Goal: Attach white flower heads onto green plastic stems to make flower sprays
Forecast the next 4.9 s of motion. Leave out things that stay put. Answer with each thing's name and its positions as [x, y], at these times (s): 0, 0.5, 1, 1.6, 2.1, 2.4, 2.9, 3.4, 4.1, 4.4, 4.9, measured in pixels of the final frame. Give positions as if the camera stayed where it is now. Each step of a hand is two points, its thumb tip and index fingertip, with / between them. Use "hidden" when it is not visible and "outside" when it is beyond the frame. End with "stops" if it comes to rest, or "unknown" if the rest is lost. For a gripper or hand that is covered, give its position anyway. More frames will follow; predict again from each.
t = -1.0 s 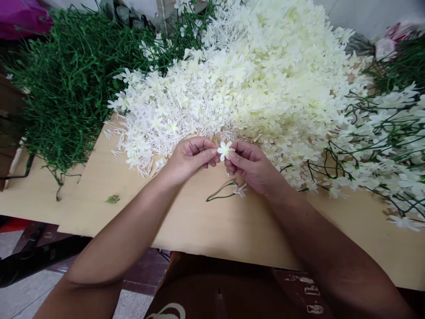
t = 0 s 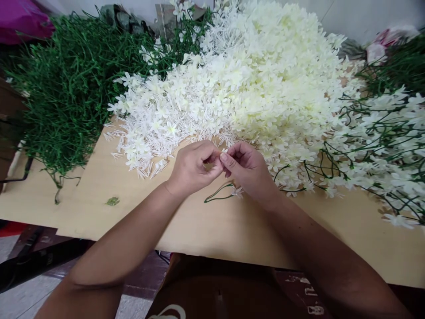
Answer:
white flower head: [223, 153] [209, 141] [226, 152] [225, 154] [225, 154] [225, 154] [225, 156] stops
white flower head: hidden [241, 139] [226, 166] stops
left hand: [219, 158]/[218, 164] [202, 144]/[199, 147] [230, 156]/[223, 157] [235, 160]/[225, 158] [233, 160]/[225, 159] [231, 159]/[224, 159] [229, 159]/[222, 158] [226, 161]/[221, 159] [227, 161]/[221, 160] [227, 161]/[221, 159] [224, 163]/[219, 160]
right hand: [217, 156]/[227, 160] [238, 148]/[248, 147] [222, 156]/[227, 155] [226, 157]/[224, 155] [226, 158]/[225, 155] [226, 158]/[225, 155] [228, 158]/[224, 157] stops

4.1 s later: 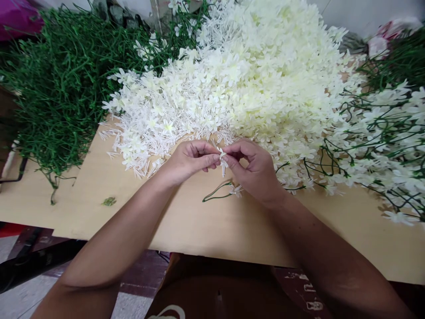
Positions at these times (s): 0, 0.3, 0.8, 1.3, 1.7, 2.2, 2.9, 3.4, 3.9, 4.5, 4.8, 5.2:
white flower head: [222, 155] [222, 155] [220, 156] [221, 154] [214, 145] [223, 152] [220, 156] [209, 146] [216, 151] [219, 151] stops
white plastic stamen: [223, 172] [223, 172] [223, 172] [223, 172] [223, 172] [223, 172] [223, 172] [219, 164] hidden hidden hidden hidden
left hand: [225, 159]/[219, 158] [225, 159]/[219, 158] [222, 161]/[217, 159] [221, 162]/[217, 161] [211, 151]/[205, 152] [224, 157]/[221, 156] [224, 152]/[215, 150] [208, 144]/[204, 146] [216, 151]/[216, 152] [215, 150]/[214, 151] [217, 150]/[214, 153] [219, 151]/[214, 153]
right hand: [225, 157]/[222, 155] [226, 157]/[222, 155] [225, 157]/[220, 156] [220, 160]/[220, 157] [247, 140]/[247, 135] [225, 153]/[222, 152] [227, 153]/[224, 154] [227, 162]/[224, 166] [227, 159]/[229, 164] [224, 153]/[225, 159] [228, 152]/[228, 160] [229, 151]/[225, 160]

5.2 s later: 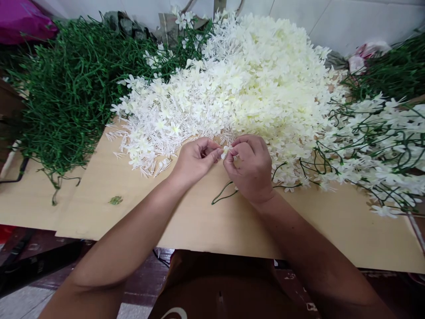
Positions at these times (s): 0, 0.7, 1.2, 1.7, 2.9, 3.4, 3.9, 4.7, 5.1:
white flower head: [224, 152] [224, 153] [225, 153] [228, 154] [227, 156] [226, 155] [225, 155] [229, 155] [238, 154]
white plastic stamen: hidden hidden [230, 151] [230, 152] hidden hidden hidden [239, 154] [254, 149]
left hand: [223, 151]/[219, 153] [223, 151]/[220, 153] [228, 150]/[223, 151] [232, 153]/[225, 151] [219, 154]/[221, 157] [219, 153]/[220, 156] [220, 153]/[219, 155] [237, 152]/[224, 154] [226, 180]/[224, 182]
right hand: [233, 151]/[230, 159] [229, 155]/[231, 160] [226, 153]/[231, 157] [227, 153]/[233, 155] [229, 153]/[230, 155] [230, 154]/[229, 153] [229, 156]/[229, 153] [227, 155]/[233, 154] [247, 154]/[249, 151]

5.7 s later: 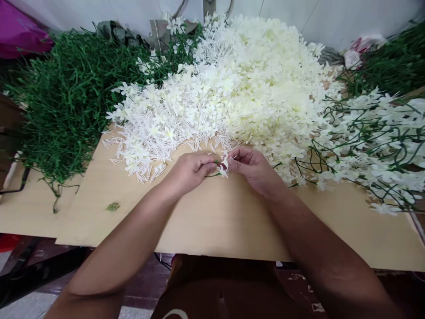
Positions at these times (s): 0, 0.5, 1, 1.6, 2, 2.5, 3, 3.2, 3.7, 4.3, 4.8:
white flower head: [225, 161] [223, 161] [220, 164] [219, 167] [219, 169] [223, 164] stops
left hand: [215, 165]/[217, 173] [217, 166]/[213, 177] [211, 166]/[213, 177] [206, 168]/[211, 177] [208, 168]/[211, 179] [218, 161]/[213, 173] [223, 167]/[219, 177] [227, 167]/[221, 177] [228, 159]/[219, 173] [229, 159]/[215, 173] [228, 157]/[213, 172]
right hand: [226, 162]/[229, 160] [223, 163]/[228, 165] [215, 170]/[226, 169] [214, 174]/[225, 171] [212, 175]/[226, 171] [220, 165]/[225, 162] [222, 168]/[230, 165] [224, 167]/[231, 166] [224, 165]/[229, 165] [219, 169]/[228, 166] [218, 169]/[227, 166]

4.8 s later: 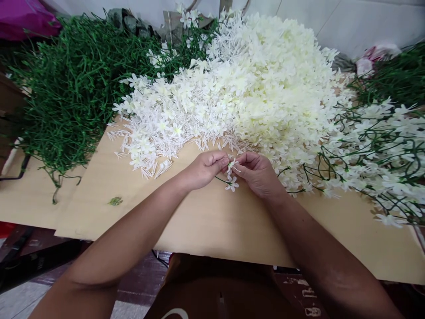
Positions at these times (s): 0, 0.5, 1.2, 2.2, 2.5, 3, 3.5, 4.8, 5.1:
green spray with white flowers: hidden hidden hidden [409, 121] outside outside hidden hidden hidden
left hand: [239, 158]/[221, 172] [241, 158]/[221, 171] [233, 159]/[235, 162] [233, 163]/[234, 167] [232, 164]/[233, 169] [232, 164]/[234, 169] [231, 166]/[234, 170] [236, 167]/[238, 171] [237, 169]/[237, 171]
right hand: [228, 169]/[236, 166] [226, 166]/[237, 165] outside [361, 126]/[368, 129] outside outside [335, 170]/[327, 167] [214, 124]/[227, 113] [223, 139]/[232, 121]

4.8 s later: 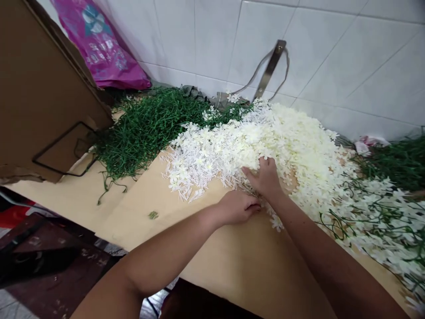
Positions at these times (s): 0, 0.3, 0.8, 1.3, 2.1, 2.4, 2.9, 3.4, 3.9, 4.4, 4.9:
bare forked green stem: hidden hidden hidden [258, 96] [268, 195] [267, 186] [269, 209] [260, 204] [223, 227] [228, 221] [228, 221]
thin green stem piece: hidden hidden hidden hidden [257, 193] [249, 178] [191, 140] hidden hidden hidden hidden
left hand: [259, 208]/[259, 212] [260, 210]/[258, 212] [256, 206]/[258, 212] [258, 205]/[259, 211] [262, 194]/[259, 197] [249, 175]/[245, 178] [185, 144]/[170, 127] [265, 198]/[257, 193] [232, 215]/[224, 223] [226, 189]/[226, 178] [223, 180]/[224, 178]
right hand: [243, 167]/[254, 160] [249, 180]/[257, 167] [200, 132]/[199, 128] [256, 90]/[254, 96] [288, 196]/[285, 200] [290, 198]/[286, 201] [299, 206]/[293, 207] [286, 207]/[280, 206] [234, 205]/[235, 206] [252, 201]/[250, 205] [253, 205]/[256, 206]

